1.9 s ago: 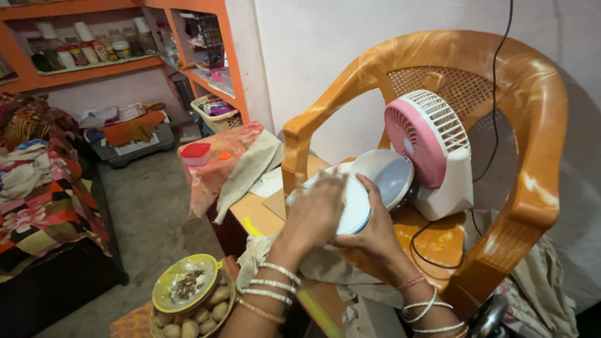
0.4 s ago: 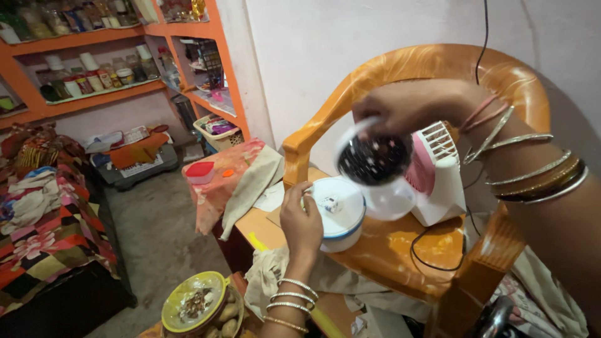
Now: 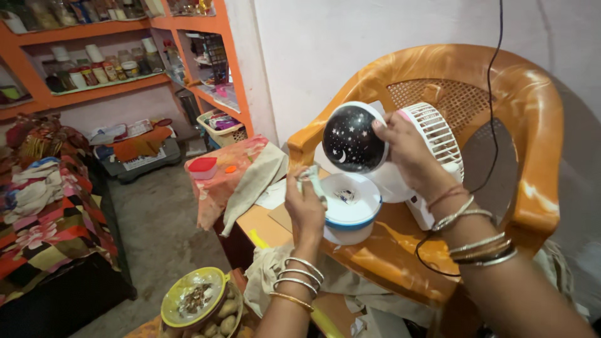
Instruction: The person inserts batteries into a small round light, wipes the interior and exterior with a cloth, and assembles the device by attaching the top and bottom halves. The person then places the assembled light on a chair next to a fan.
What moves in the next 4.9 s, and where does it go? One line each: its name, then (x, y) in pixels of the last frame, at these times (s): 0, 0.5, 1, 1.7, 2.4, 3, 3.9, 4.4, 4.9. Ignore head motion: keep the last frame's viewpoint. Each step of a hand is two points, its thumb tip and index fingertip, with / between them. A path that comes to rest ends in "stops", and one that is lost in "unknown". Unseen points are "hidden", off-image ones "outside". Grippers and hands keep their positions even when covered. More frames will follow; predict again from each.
black star-patterned dome: (355, 138) (358, 157) (346, 155) (349, 152) (339, 133) (387, 129) (356, 147) (362, 145) (358, 150)
small pale wiping cloth: (313, 182) (332, 135) (313, 139) (333, 148) (290, 134) (308, 128) (381, 160) (392, 164) (382, 174)
left hand: (306, 175)/(307, 166) (323, 118)/(324, 107) (302, 124)/(317, 119) (333, 157)/(324, 133) (289, 139)/(305, 138) (264, 126)/(296, 107) (385, 188)/(378, 190) (381, 192)/(385, 170) (379, 194)/(379, 177)
right hand: (376, 123)/(372, 126) (379, 153)/(361, 151) (379, 150)/(360, 149) (371, 146)/(352, 140) (388, 135)/(388, 118) (436, 115)/(390, 102) (408, 145)/(381, 133) (415, 148)/(370, 141) (415, 146)/(371, 140)

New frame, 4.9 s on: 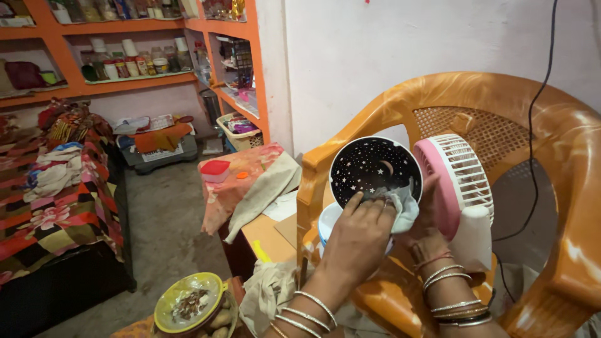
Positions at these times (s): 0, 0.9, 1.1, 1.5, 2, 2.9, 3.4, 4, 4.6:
black star-patterned dome: (376, 176) (376, 169) (391, 165) (393, 172) (376, 170) (392, 172) (382, 170) (376, 176) (383, 172)
small pale wiping cloth: (401, 207) (406, 190) (419, 195) (411, 204) (404, 186) (390, 152) (383, 153) (276, 195) (295, 210)
left hand: (394, 229)/(397, 210) (396, 222)/(402, 197) (406, 225)/(417, 197) (397, 225)/(400, 208) (386, 191)/(386, 193) (383, 155)/(386, 146) (374, 160)/(373, 149) (279, 198)/(287, 190) (375, 238)/(372, 236)
right hand: (440, 180)/(391, 166) (450, 178)/(400, 161) (453, 181)/(403, 162) (454, 174)/(400, 157) (438, 173)/(394, 161) (428, 182)/(388, 156) (423, 178)/(381, 159) (368, 201)/(396, 141) (414, 174)/(389, 161)

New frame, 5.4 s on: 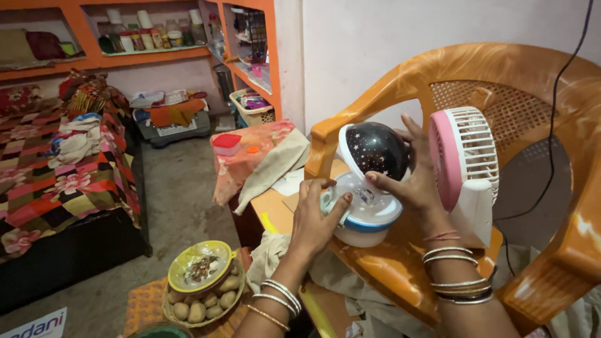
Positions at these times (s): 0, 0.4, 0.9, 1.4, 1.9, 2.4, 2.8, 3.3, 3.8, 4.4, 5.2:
black star-patterned dome: (374, 152) (375, 183) (369, 191) (367, 191) (370, 200) (376, 182) (376, 192) (387, 188) (344, 162) (342, 197) (309, 203)
blue and white lamp base: (366, 210) (370, 224) (363, 226) (362, 227) (361, 240) (390, 235) (390, 235) (390, 235) (392, 220) (389, 221) (366, 208)
small pale wiping cloth: (330, 201) (334, 240) (340, 241) (335, 241) (335, 247) (339, 243) (461, 269) (472, 290) (472, 290) (472, 290) hidden
left hand: (349, 199)/(333, 184) (357, 243)/(330, 191) (367, 242)/(335, 195) (370, 241)/(340, 203) (375, 248)/(344, 208) (365, 247)/(332, 215) (450, 275)/(445, 249) (408, 206)/(366, 148) (350, 167)/(336, 152) (350, 210)/(320, 169) (290, 208)/(302, 194)
right hand: (371, 179)/(404, 121) (378, 207)/(381, 154) (376, 221)/(365, 161) (373, 220)/(357, 157) (396, 219)/(360, 164) (403, 205)/(373, 146) (402, 210)/(370, 157) (405, 204)/(369, 161) (374, 238)/(435, 178) (348, 235)/(392, 180) (360, 245)/(365, 181)

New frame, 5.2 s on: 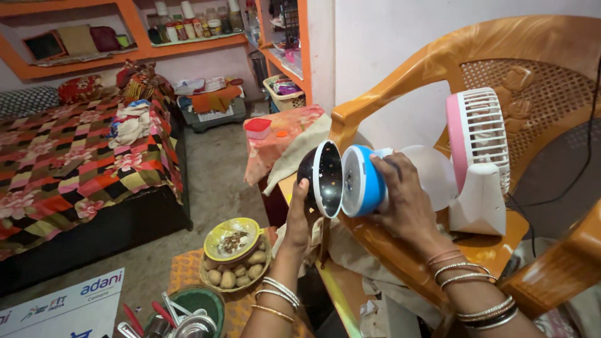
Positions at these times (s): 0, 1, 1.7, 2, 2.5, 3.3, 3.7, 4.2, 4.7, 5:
black star-patterned dome: (319, 178) (330, 189) (322, 186) stops
left hand: (301, 182)/(314, 171) (329, 225)/(311, 166) (311, 200)/(311, 166) (311, 201)/(312, 164) (313, 205)/(314, 164) (312, 203)/(311, 159) (313, 194)/(312, 153) (311, 201)/(318, 151) stops
right hand: (367, 220)/(373, 158) (360, 226)/(364, 162) (359, 229)/(352, 164) (359, 229)/(352, 161) (361, 229)/(352, 161) (357, 228)/(356, 157) (355, 226)/(358, 155) stops

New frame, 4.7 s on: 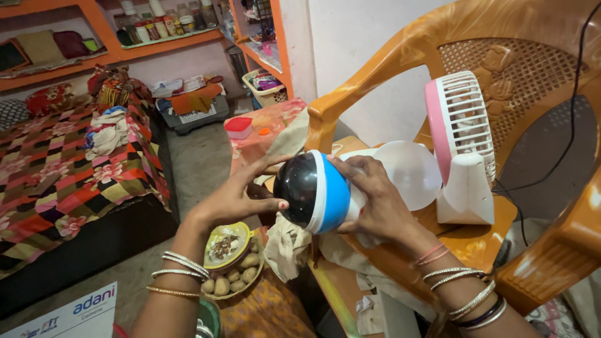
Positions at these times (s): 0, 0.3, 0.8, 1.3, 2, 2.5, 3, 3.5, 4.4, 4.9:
black star-patterned dome: (300, 191) (298, 192) (299, 194) (307, 183) (308, 189) (327, 173) (333, 157) (342, 143) (354, 153) (353, 155)
blue and white lamp base: (338, 194) (338, 195) (338, 196) (344, 188) (343, 194) (346, 197) (336, 195) (342, 188) (353, 195) (357, 195)
left hand: (284, 209)/(289, 156) (284, 210)/(289, 158) (287, 212)/(294, 160) (304, 205)/(299, 144) (316, 207)/(303, 155) (336, 172)/(317, 133) (325, 197)/(296, 147) (349, 237)/(297, 140) (362, 239)/(310, 156) (360, 244)/(308, 159)
right hand: (332, 231)/(329, 159) (332, 231)/(331, 158) (331, 233)/(329, 159) (336, 225)/(339, 150) (336, 236)/(336, 154) (334, 222)/(353, 142) (336, 209)/(357, 146) (364, 198)/(351, 169) (396, 154)/(368, 149) (399, 157)/(371, 149)

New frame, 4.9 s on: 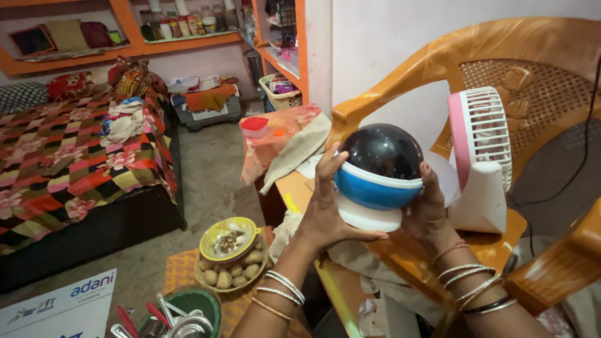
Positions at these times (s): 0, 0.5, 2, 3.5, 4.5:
black star-patterned dome: (381, 155) (382, 158) (343, 173) hidden hidden
blue and white lamp base: (375, 197) (376, 200) (343, 208) (563, 85) (563, 85)
translucent white dome cover: (442, 177) (442, 177) (411, 132) (329, 219) (329, 202)
small pale wiping cloth: hidden hidden hidden (325, 274) (301, 167)
left hand: (383, 239)/(342, 153) (385, 242)/(339, 151) (366, 211)/(307, 163) (322, 251)/(320, 247) (307, 165)/(303, 164)
right hand: (424, 161)/(395, 152) (423, 165)/(391, 149) (413, 149)/(411, 154) (339, 216)/(340, 218) (338, 201)/(340, 206)

